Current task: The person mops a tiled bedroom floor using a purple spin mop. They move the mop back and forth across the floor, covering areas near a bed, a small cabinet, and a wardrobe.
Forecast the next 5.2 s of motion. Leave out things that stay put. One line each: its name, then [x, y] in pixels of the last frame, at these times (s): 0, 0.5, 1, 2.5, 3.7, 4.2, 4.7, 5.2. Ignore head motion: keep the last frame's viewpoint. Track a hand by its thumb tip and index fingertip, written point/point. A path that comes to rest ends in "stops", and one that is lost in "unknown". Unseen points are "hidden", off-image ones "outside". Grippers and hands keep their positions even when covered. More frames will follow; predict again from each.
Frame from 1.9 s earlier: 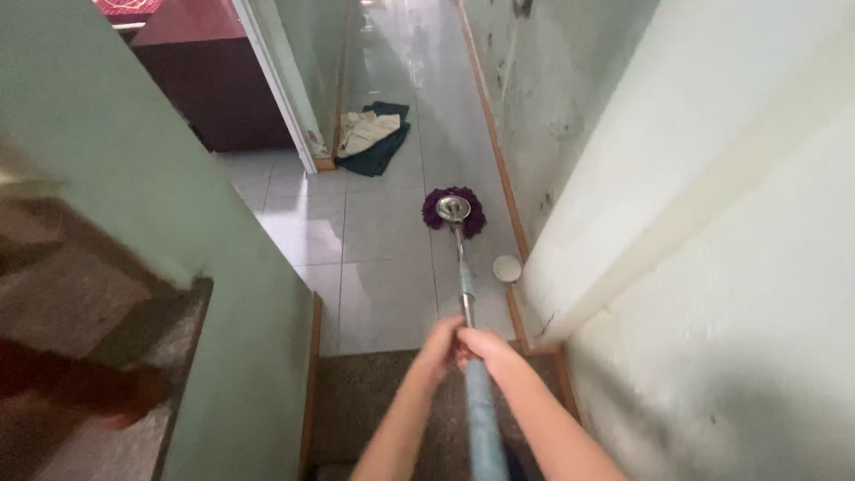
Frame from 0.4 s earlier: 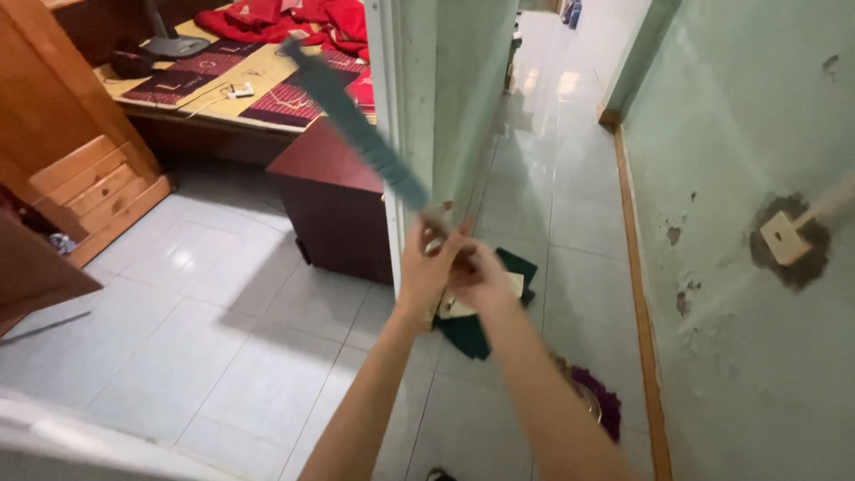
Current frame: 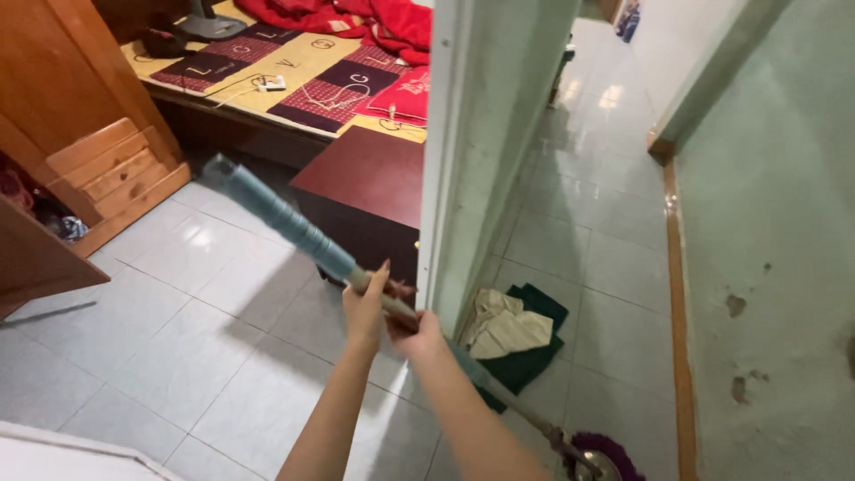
purple spin mop with steel and blue handle: [461, 358] [418, 318] [400, 275] [328, 320] [256, 327] [299, 325] [206, 302] [169, 283]
left hand: [390, 266]/[390, 283] [350, 231]/[340, 240] [311, 190]/[318, 193] [282, 304]/[288, 321] [222, 348]/[212, 345] [276, 342]/[259, 341] [181, 320]/[172, 323] [141, 299]/[132, 300]
right hand: [411, 308]/[403, 312] [403, 301]/[394, 291] [405, 289]/[403, 283] [276, 314]/[268, 319] [182, 291]/[186, 291] [229, 283]/[229, 282] [121, 262]/[121, 263] [83, 242]/[81, 242]

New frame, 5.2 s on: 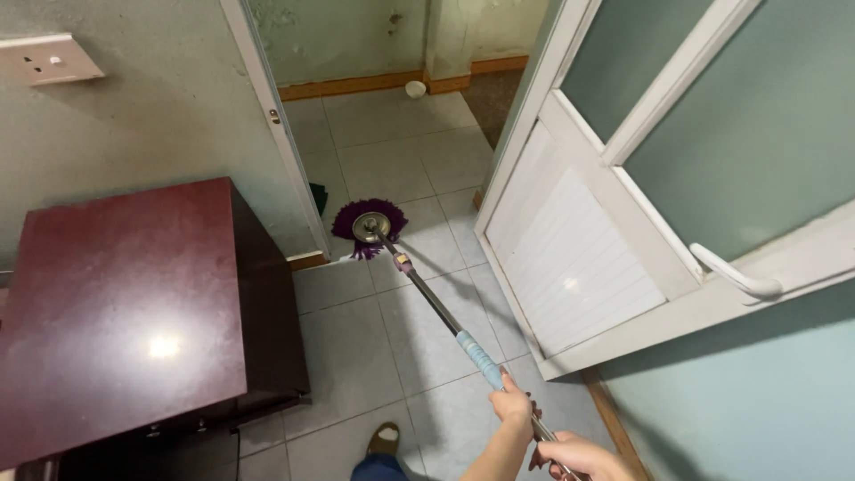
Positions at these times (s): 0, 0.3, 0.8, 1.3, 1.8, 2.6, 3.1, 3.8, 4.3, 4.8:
purple spin mop with steel and blue handle: [470, 346] [440, 299] [397, 258] [443, 348] [458, 406] [427, 240] [429, 256] [440, 361] [438, 285] [443, 251]
left hand: [501, 373]/[509, 392] [466, 323]/[474, 343] [418, 284]/[417, 305] [470, 372]/[475, 397] [484, 435]/[479, 459] [439, 271]/[436, 288] [445, 290]/[444, 302] [460, 396]/[453, 414] [449, 314]/[442, 330] [456, 277]/[452, 296]
right hand: [536, 460]/[539, 463] [491, 392]/[488, 396] [419, 335]/[419, 337] [481, 463]/[472, 468] outside [417, 313]/[418, 321] [415, 325]/[422, 335] [429, 477]/[423, 475] unknown

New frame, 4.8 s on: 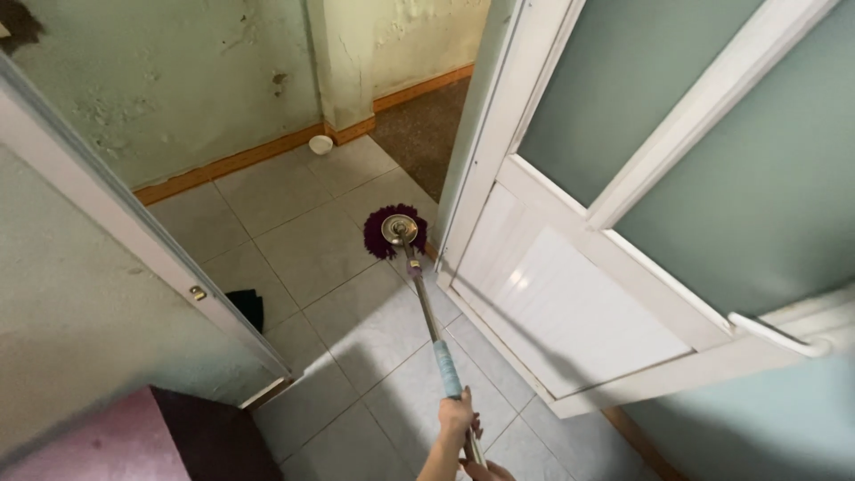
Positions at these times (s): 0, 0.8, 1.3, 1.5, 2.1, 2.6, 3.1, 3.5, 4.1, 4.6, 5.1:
purple spin mop with steel and blue handle: [444, 355] [463, 456] [417, 377] [411, 333] [390, 223] [368, 168] [364, 195] [334, 277] [312, 267] [301, 215] [308, 299]
left hand: [469, 383]/[472, 406] outside [431, 433]/[441, 436] [424, 403]/[436, 402] [396, 283]/[408, 288] [388, 227]/[394, 233] [382, 261]/[388, 271] [359, 374]/[366, 386] [357, 347]/[368, 362] [345, 287]/[358, 298] [356, 403]/[368, 419]

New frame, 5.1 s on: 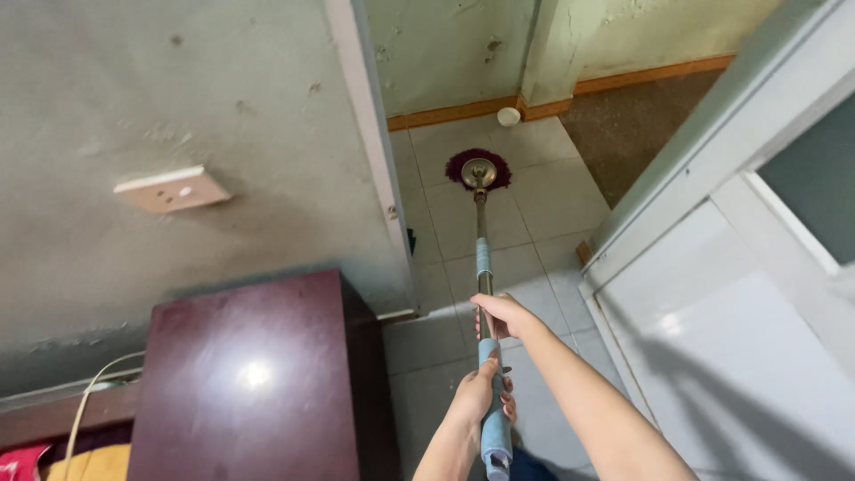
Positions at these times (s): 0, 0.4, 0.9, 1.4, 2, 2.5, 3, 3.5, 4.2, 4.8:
purple spin mop with steel and blue handle: [482, 254] [455, 367] [467, 352] [484, 304] [462, 393] outside outside outside outside outside
left hand: [496, 360]/[503, 379] outside [477, 457]/[479, 467] [509, 394]/[515, 384] outside outside outside outside outside outside
right hand: [470, 301]/[473, 311] [444, 417]/[443, 419] [449, 395]/[454, 408] [474, 318]/[476, 326] [450, 399]/[455, 402] outside outside [530, 470]/[530, 476] outside outside

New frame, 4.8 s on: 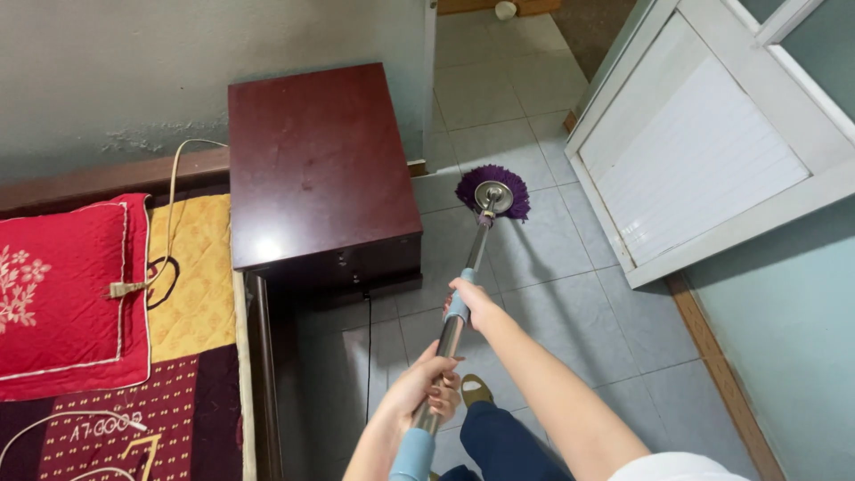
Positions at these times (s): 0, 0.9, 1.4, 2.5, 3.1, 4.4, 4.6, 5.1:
purple spin mop with steel and blue handle: [468, 277] [496, 204] [446, 308] [488, 266] [477, 319] [478, 296] [473, 291] [490, 364]
left hand: [459, 365]/[459, 348] [501, 275]/[499, 265] [434, 414]/[431, 403] [503, 355]/[505, 351] [489, 427]/[493, 420] [500, 389]/[506, 388] [496, 388]/[503, 382] outside/[531, 478]
right hand: [449, 286]/[452, 292] [480, 228]/[484, 232] [432, 314]/[434, 319] [469, 287]/[472, 290] [455, 328]/[460, 330] [455, 310]/[459, 313] [453, 307]/[457, 310] [466, 368]/[470, 371]

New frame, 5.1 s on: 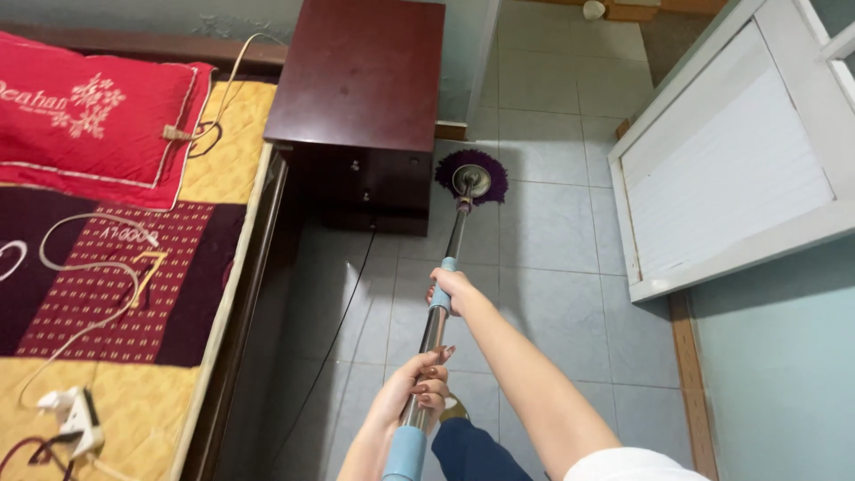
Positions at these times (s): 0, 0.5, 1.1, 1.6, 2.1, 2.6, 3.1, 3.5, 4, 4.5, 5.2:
purple spin mop with steel and blue handle: [448, 265] [425, 344] [445, 251] [445, 215] [418, 304] [374, 358] [426, 253] [457, 220] [392, 286] [332, 330] [443, 205]
left hand: [437, 352]/[444, 350] [413, 458]/[419, 462] [446, 333]/[453, 335] [439, 282]/[449, 290] [390, 407]/[382, 380] outside/[326, 448] [392, 329]/[398, 304] [436, 277]/[442, 267] [333, 371]/[346, 355] [234, 419]/[259, 393] [397, 249]/[404, 243]
right hand: [430, 277]/[433, 281] [407, 343]/[411, 347] [429, 268]/[432, 273] [430, 233]/[433, 239] [400, 310]/[403, 314] [357, 355]/[361, 358] [409, 262]/[414, 268] [442, 234]/[444, 240] [385, 290]/[385, 297] [328, 328]/[328, 334] [431, 219]/[432, 228]

